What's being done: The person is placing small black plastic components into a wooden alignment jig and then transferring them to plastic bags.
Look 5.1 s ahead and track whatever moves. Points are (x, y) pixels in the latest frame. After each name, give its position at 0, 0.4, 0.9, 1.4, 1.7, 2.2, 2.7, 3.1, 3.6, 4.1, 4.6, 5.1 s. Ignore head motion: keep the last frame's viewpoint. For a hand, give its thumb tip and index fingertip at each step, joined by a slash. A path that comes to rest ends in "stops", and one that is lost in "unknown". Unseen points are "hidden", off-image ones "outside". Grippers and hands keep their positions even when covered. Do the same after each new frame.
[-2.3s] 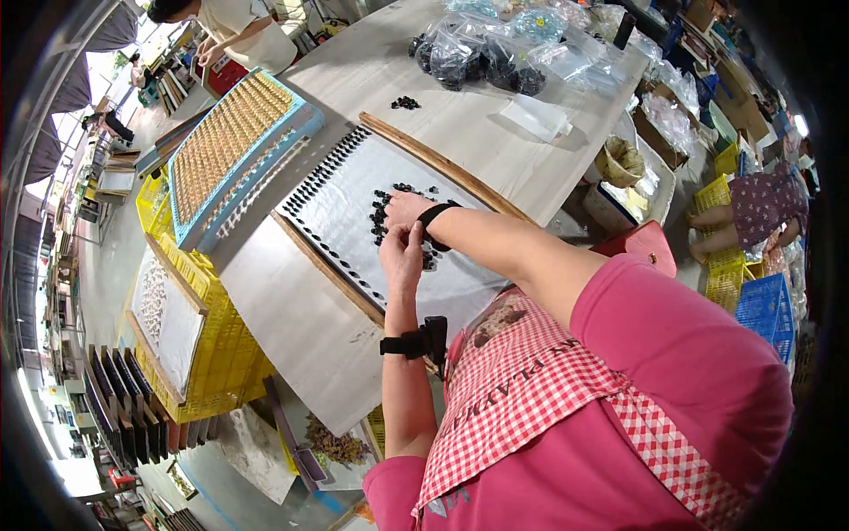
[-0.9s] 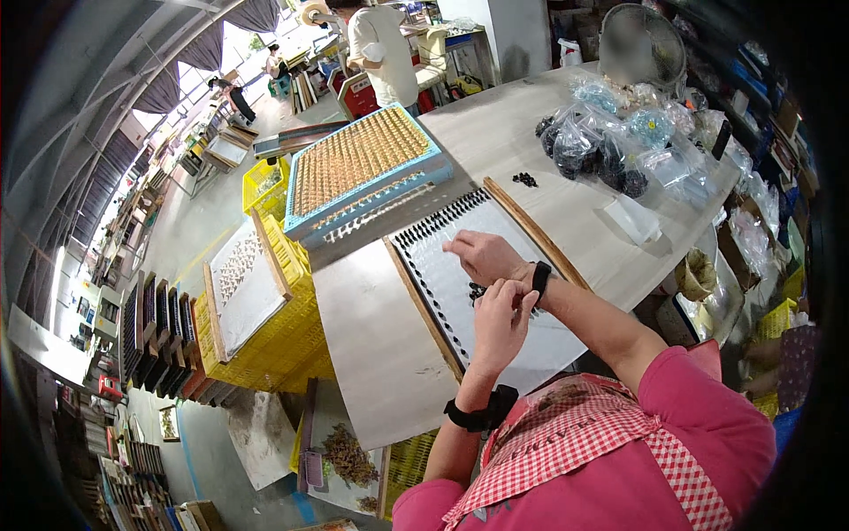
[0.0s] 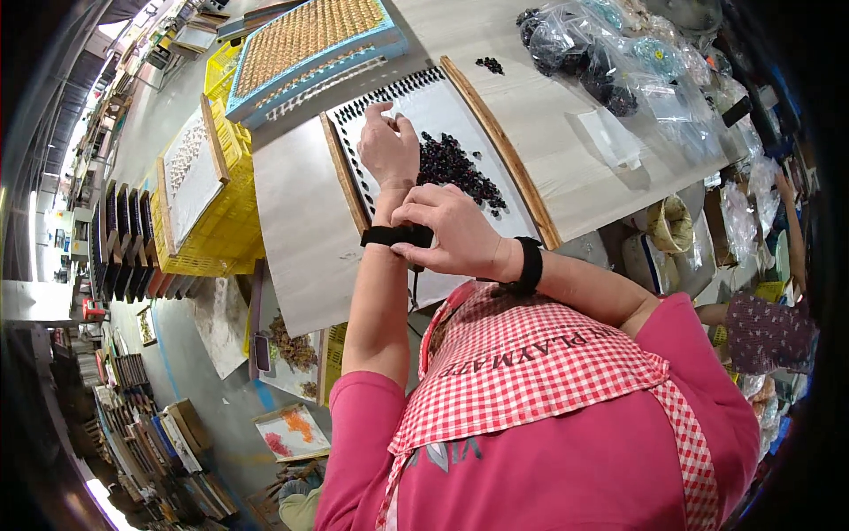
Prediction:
white plastic scoop: (610, 138) (610, 138) (610, 138) (610, 138) (610, 138) (610, 130) (594, 144) (450, 190) (417, 265) (422, 248) (432, 226) (432, 225)
pile of small black plastic components: (454, 170) (454, 170) (454, 170) (454, 170) (454, 170) (454, 170) (454, 170) (454, 170) (454, 170) (452, 185) (445, 180) (437, 214)
left hand: (399, 117)/(389, 110) (441, 141)/(445, 129) (414, 130)/(414, 134) (432, 132)/(428, 122) (443, 131)/(441, 122) (404, 214)/(399, 206) (450, 266)/(446, 260) (453, 240)/(418, 223) (405, 288)/(387, 280) (410, 274)/(395, 273) (422, 248)/(407, 251) (427, 247)/(412, 244)
right hand: (398, 248)/(399, 223) (405, 233)/(411, 228) (417, 193)/(425, 188) (409, 217)/(418, 206) (412, 221)/(417, 212) (599, 154)/(607, 141) (615, 166)/(609, 163) (482, 225)/(474, 200) (450, 165)/(454, 156) (432, 146)/(441, 132) (431, 163)/(435, 154) (431, 199)/(416, 184)

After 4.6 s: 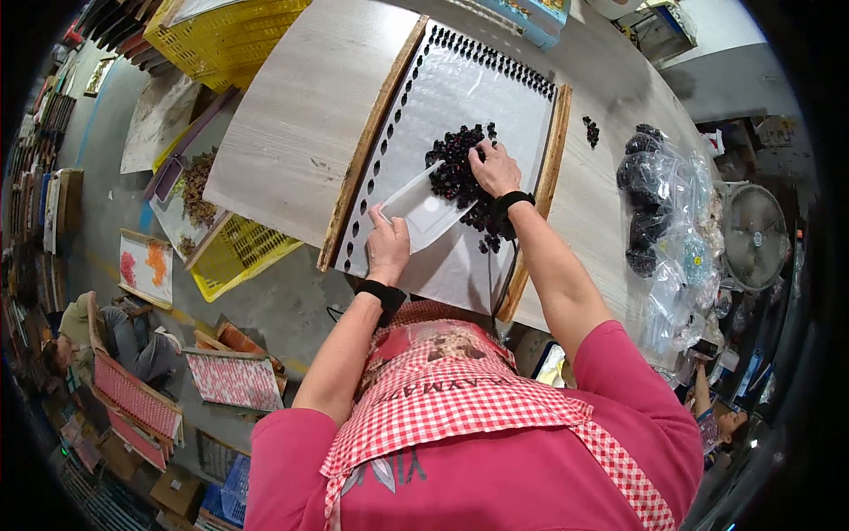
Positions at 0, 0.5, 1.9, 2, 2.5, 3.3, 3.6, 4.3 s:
white plastic scoop: (424, 210) (425, 208) (429, 240) (431, 246) (448, 250) (432, 239) (435, 230) (423, 216)
pile of small black plastic components: (463, 173) (430, 200) (431, 243) (432, 249) (448, 251) (431, 241) (434, 231) (422, 210)
left hand: (395, 217)/(379, 205) (399, 219)/(387, 201) (388, 248)/(391, 224) (386, 249)/(388, 225) (416, 249)/(408, 232) (393, 256)/(391, 229) (396, 252)/(392, 225) (393, 243)/(376, 227)
right hand: (471, 152)/(479, 147) (448, 188)/(447, 162) (478, 203)/(475, 191) (517, 197)/(514, 185) (485, 223)/(492, 217) (485, 207)/(487, 201) (489, 209)/(489, 208) (465, 118)/(482, 112)

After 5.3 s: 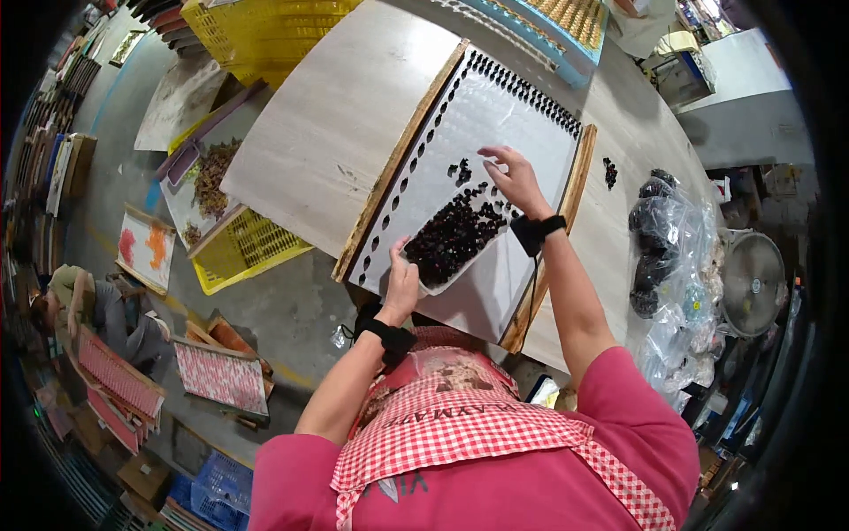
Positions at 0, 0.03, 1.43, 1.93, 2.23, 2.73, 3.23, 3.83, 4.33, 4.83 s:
white plastic scoop: (454, 239) (454, 241) (452, 240) (450, 240) (451, 245) (438, 258) (426, 261) (434, 260) (476, 250) (568, 282)
pile of small black plastic components: (454, 236) (454, 240) (452, 240) (449, 239) (451, 245) (437, 258) (425, 260) (433, 259) (476, 250) (568, 284)
left hand: (413, 264)/(404, 236) (412, 266)/(404, 238) (421, 256)/(407, 236) (422, 253)/(411, 231) (408, 266)/(405, 237) (397, 280)/(396, 251) (387, 281)/(384, 254) (396, 275)/(394, 246) (434, 265)/(443, 234) (526, 299)/(536, 282)
right hand: (481, 171)/(480, 156) (476, 169)/(475, 153) (487, 183)/(495, 176) (466, 212)/(468, 207) (484, 201)/(480, 192) (481, 209)/(482, 206) (478, 214)/(487, 204) (470, 245)/(467, 235) (572, 313)/(570, 306) (638, 363)/(637, 360)

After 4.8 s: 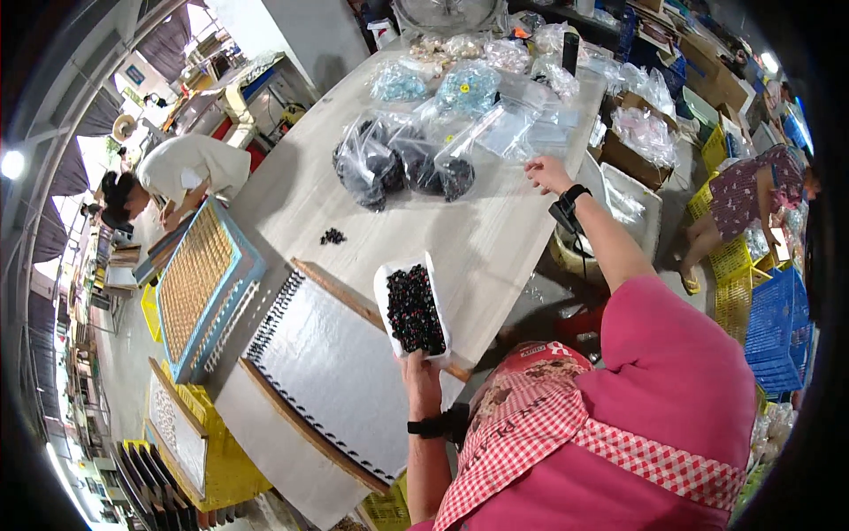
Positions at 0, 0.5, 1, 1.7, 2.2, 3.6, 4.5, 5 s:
white plastic scoop: (413, 309) (426, 305) (431, 294) (438, 269) stops
pile of small black plastic components: (414, 309) (427, 303) (432, 292) (437, 267) stops
clear plastic zip bag: (511, 133) (511, 133) (511, 133) (492, 133) (495, 111) outside outside (423, 519)
left hand: (422, 357)/(412, 342) (434, 337)/(423, 328) (439, 338)/(421, 326) (414, 329)/(402, 324) (407, 331)/(399, 319) (419, 441)/(426, 433) (421, 507)/(422, 512) (423, 499)/(426, 506)
right hand: (526, 174)/(523, 174) (527, 126)/(526, 112) (519, 129)/(514, 130) (512, 125)/(510, 121) (502, 90)/(503, 88) (384, 400)/(372, 400) (417, 503)/(414, 502) (419, 496)/(415, 504)

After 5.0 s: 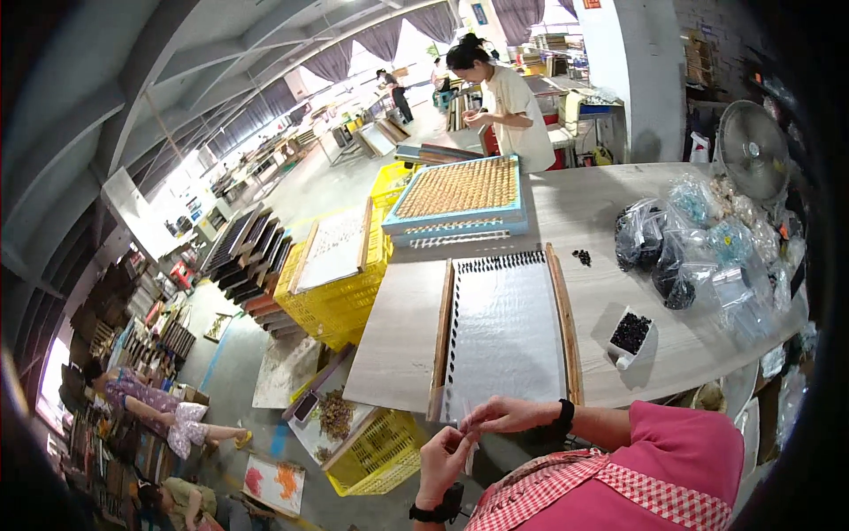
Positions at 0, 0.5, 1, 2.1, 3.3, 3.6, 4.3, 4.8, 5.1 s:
clear plastic zip bag: (468, 438) (482, 424) (488, 426) (475, 438) (468, 433) (468, 432) (478, 417) (463, 418) (444, 425)
left hand: (474, 435)/(463, 444) (481, 413)/(472, 416) (481, 410)/(471, 414) (463, 428)/(457, 433) (457, 423)/(446, 423) (459, 424)/(449, 413) (448, 421)/(444, 417) (443, 425)/(437, 422) (452, 443)/(447, 437)
right hand: (475, 431)/(462, 433) (483, 411)/(481, 414) (481, 407)/(486, 406) (463, 419)/(465, 418) (465, 424)/(472, 420) (465, 421)/(469, 430) (459, 407)/(466, 412) (445, 410)/(452, 415) (447, 427)/(455, 430)

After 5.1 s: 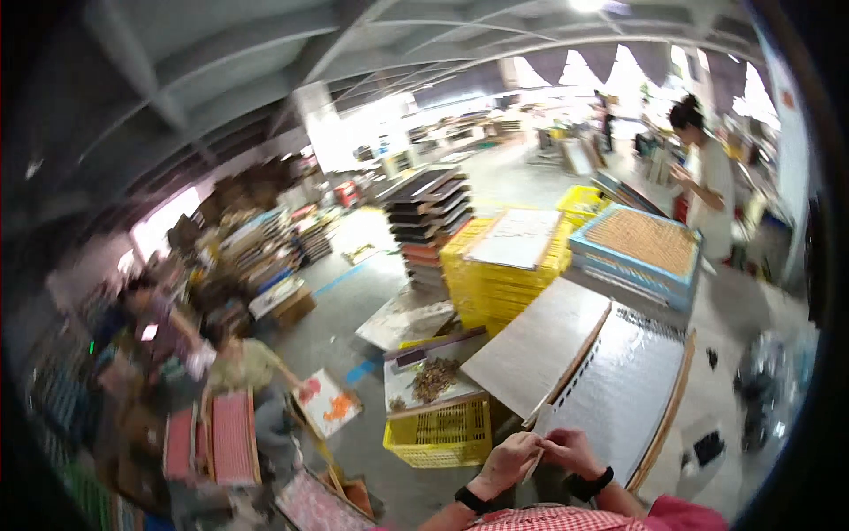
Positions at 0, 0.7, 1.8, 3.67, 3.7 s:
clear plastic zip bag: (541, 435) (527, 436) (524, 436) (607, 414) (612, 403)
left hand: (541, 454)/(542, 447) (515, 449)/(523, 430) (504, 438)/(512, 413) (574, 430)/(604, 408) (572, 421)/(602, 396)
right hand: (545, 438)/(546, 445) (526, 453)/(533, 454) (534, 448)/(541, 441) (656, 466)/(650, 459) (662, 470)/(658, 464)

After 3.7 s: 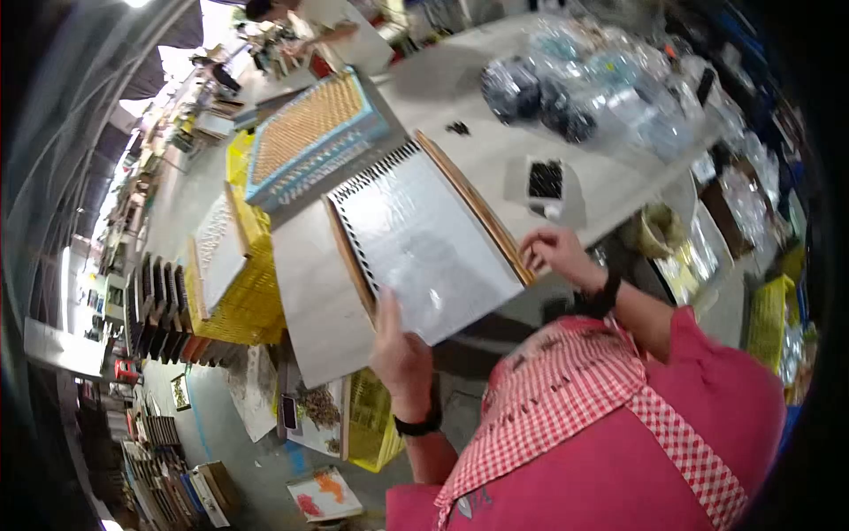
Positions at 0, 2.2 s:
white plastic scoop: (545, 183) (578, 202)
pile of small black plastic components: (545, 179) (577, 200)
clear plastic zip bag: (418, 285) (537, 172)
left hand: (409, 338)/(401, 294) (526, 192)/(536, 160)
right hand: (535, 255)/(524, 256) (612, 220)/(607, 209)

